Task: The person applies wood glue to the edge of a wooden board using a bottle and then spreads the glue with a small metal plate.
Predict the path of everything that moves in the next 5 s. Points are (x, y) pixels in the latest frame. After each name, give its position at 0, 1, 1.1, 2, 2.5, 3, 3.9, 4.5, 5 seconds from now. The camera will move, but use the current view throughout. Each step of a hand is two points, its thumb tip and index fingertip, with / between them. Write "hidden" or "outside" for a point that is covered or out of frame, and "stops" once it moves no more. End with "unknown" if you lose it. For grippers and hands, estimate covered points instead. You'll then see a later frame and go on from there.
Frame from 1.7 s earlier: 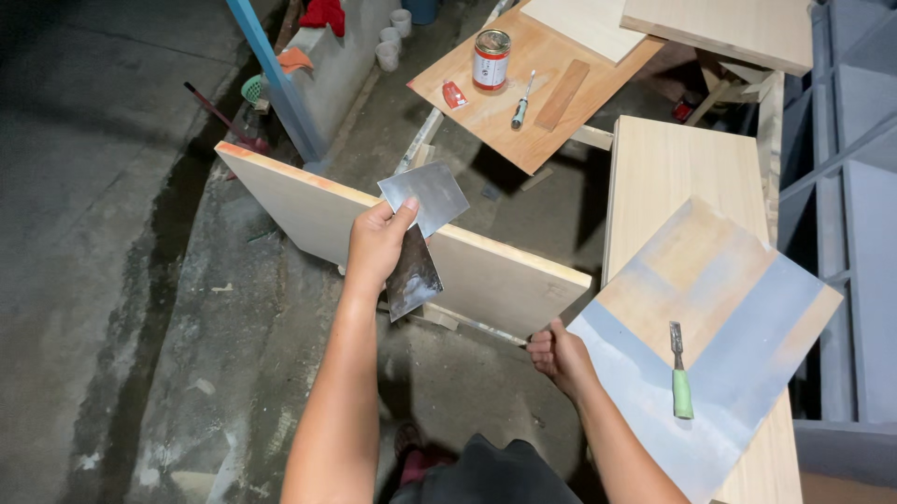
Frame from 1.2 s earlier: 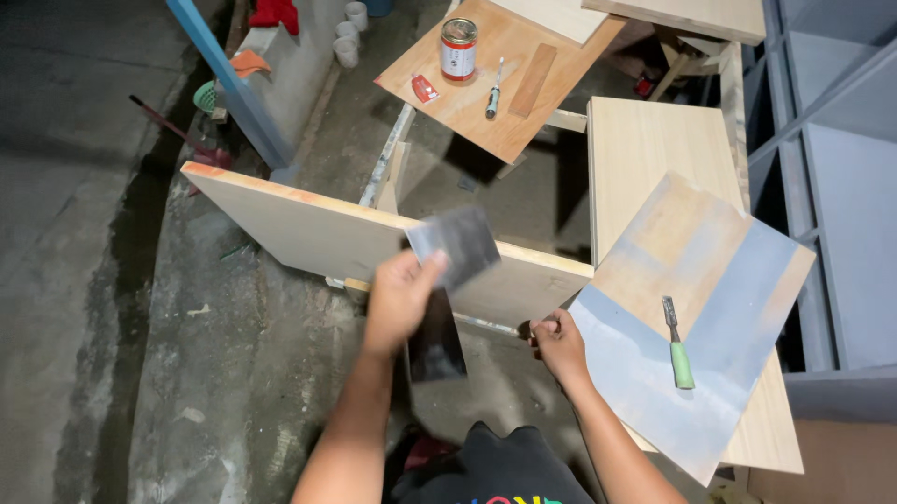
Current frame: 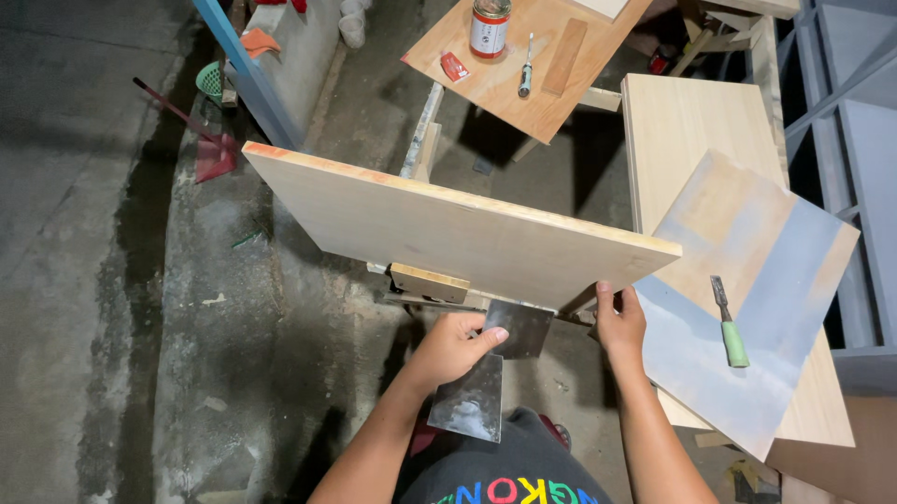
square metal scraper plate: (468, 399) (424, 409) (425, 407) (429, 402) (429, 404) (427, 406) (431, 403) (494, 423) (607, 419)
square metal scraper plate: (517, 329) (452, 335) (451, 333) (455, 329) (458, 332) (455, 334) (463, 331) (564, 357) (706, 369)
left hand: (494, 328)/(485, 345) (443, 337)/(442, 348) (445, 335)/(442, 349) (450, 330)/(443, 347) (451, 333)/(451, 342) (449, 334)/(446, 348) (455, 333)/(451, 348) (536, 363)/(540, 361) (664, 371)/(645, 363)
right hand: (605, 284)/(609, 289) (479, 213)/(484, 198) (480, 213)/(483, 197) (472, 208)/(483, 198) (481, 211)/(482, 197) (481, 208)/(483, 197) (490, 220)/(490, 205) (588, 312)/(592, 294) (681, 372)/(671, 350)

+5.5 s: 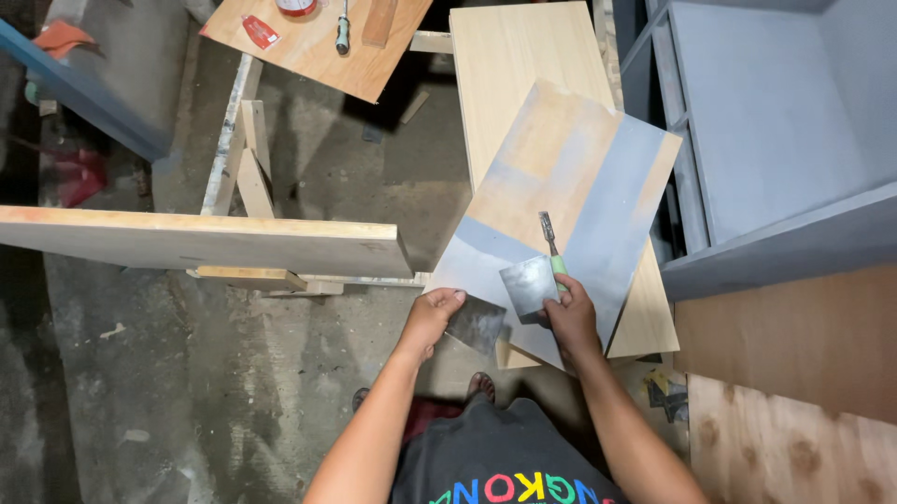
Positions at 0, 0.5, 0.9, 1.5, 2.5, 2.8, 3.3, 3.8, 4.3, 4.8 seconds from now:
square metal scraper plate: (476, 323) (471, 288) (469, 293) (470, 291) (488, 289) (491, 288) (403, 270) (184, 165) (190, 170) (194, 162)
square metal scraper plate: (530, 287) (526, 296) (520, 301) (516, 306) (516, 306) (516, 306) (516, 306) (516, 306) (516, 306) hidden
left hand: (464, 294)/(464, 292) (452, 286)/(443, 274) (443, 294)/(435, 286) (441, 316)/(435, 288) (436, 310)/(440, 311) (424, 326)/(434, 314) (364, 331)/(363, 325) (205, 322)/(210, 312) (209, 314)/(216, 305) (213, 305)/(216, 296)
right hand: (547, 300)/(558, 276) (542, 310)/(549, 288) (537, 311)/(541, 299) (454, 339)/(461, 284) (521, 276)/(512, 270) (508, 275)/(506, 265) (418, 266)/(411, 245) (210, 185)/(201, 169) (214, 187)/(207, 177) (221, 177)/(214, 169)

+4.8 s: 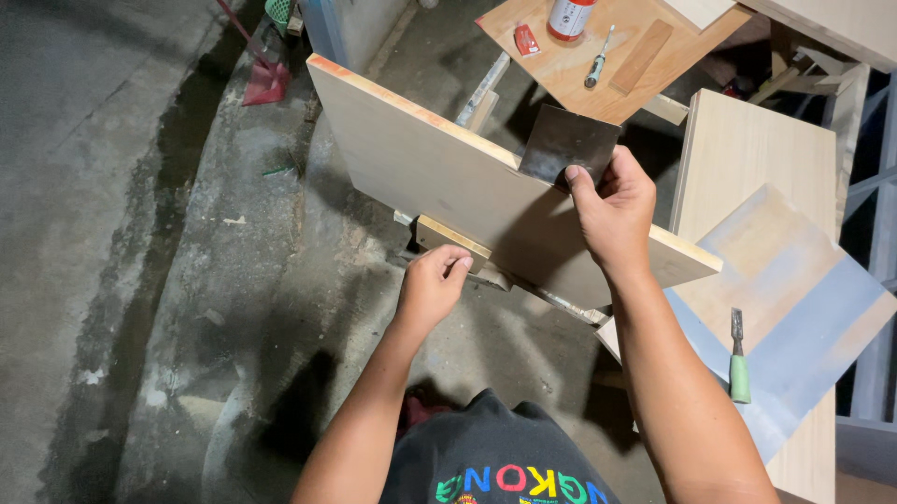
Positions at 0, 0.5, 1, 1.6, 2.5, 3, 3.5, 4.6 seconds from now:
square metal scraper plate: (568, 148) (572, 141) (569, 140) (551, 137) (533, 134) (535, 128) stops
left hand: (466, 262)/(470, 255) (484, 202)/(494, 151) (487, 200)/(496, 149) (485, 197)/(496, 149) (484, 193)/(494, 148) stops
right hand: (578, 169)/(584, 161) (580, 162)/(587, 152) (579, 161)/(584, 155) (569, 155)/(570, 144) (551, 152)/(544, 141) (557, 147)/(555, 136) (559, 145)/(563, 139) (550, 147)/(550, 123)

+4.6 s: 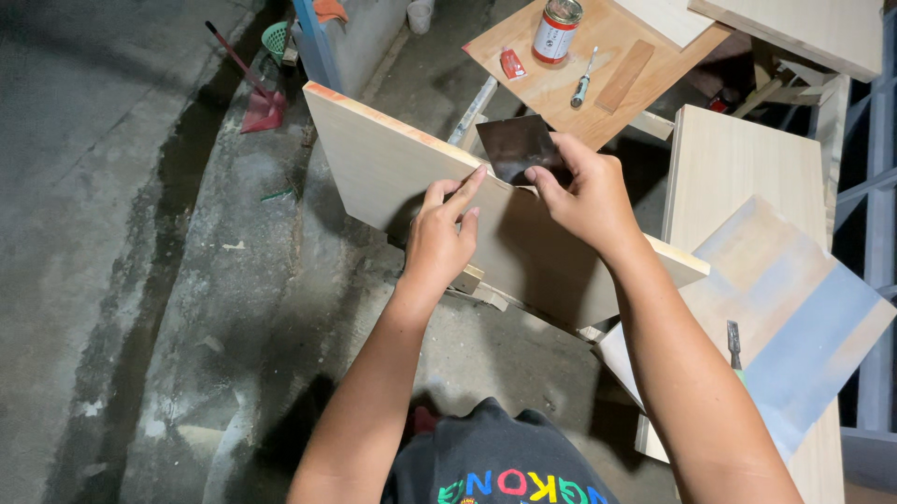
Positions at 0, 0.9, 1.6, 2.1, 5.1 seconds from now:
square metal scraper plate: (519, 148) (510, 174) stops
left hand: (472, 212)/(482, 170) (524, 277)/(533, 256) (786, 484)/(788, 488) outside outside
right hand: (536, 171)/(533, 148) (598, 250)/(616, 222) (822, 503)/(813, 488) outside outside

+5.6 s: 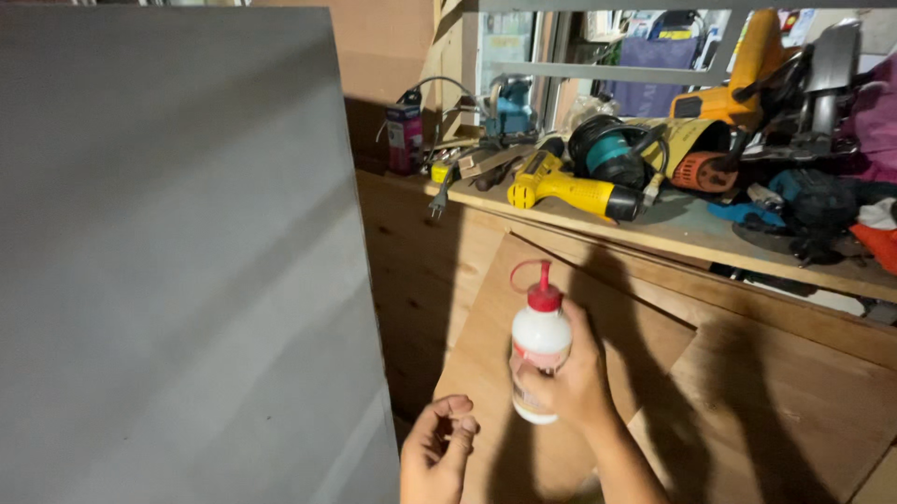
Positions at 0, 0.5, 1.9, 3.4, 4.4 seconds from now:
white wood glue bottle with red cap: (540, 353) outside hidden hidden hidden
left hand: (470, 418)/(468, 403) (395, 479)/(398, 460) unknown
right hand: (521, 362)/(551, 300) outside/(407, 479) unknown

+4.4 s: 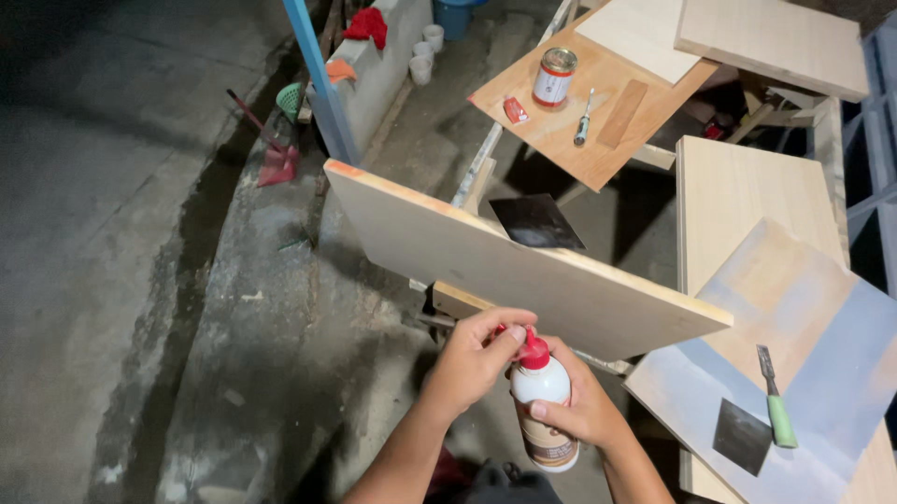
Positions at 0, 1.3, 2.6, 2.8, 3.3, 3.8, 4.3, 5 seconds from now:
square metal scraper plate: (535, 223) (535, 223) (535, 223) (535, 223) (535, 223) (527, 210) (525, 206) (505, 203)
white wood glue bottle with red cap: (542, 402) (503, 391) (545, 331) (552, 330) (627, 334) (636, 328) (635, 313) (629, 305)
left hand: (521, 330)/(536, 321) (500, 292)/(489, 313) (494, 274)/(503, 274) (495, 277)/(505, 277) (513, 243)/(518, 190) (509, 219)/(503, 222) (508, 215)/(503, 218) (493, 219)/(488, 222)
right hand: (529, 406)/(522, 348) (486, 385)/(517, 344) (589, 390)/(585, 337) (586, 371)/(584, 324) (651, 342)/(646, 332) (655, 327)/(652, 327) (633, 317)/(664, 306) (636, 317)/(644, 304)

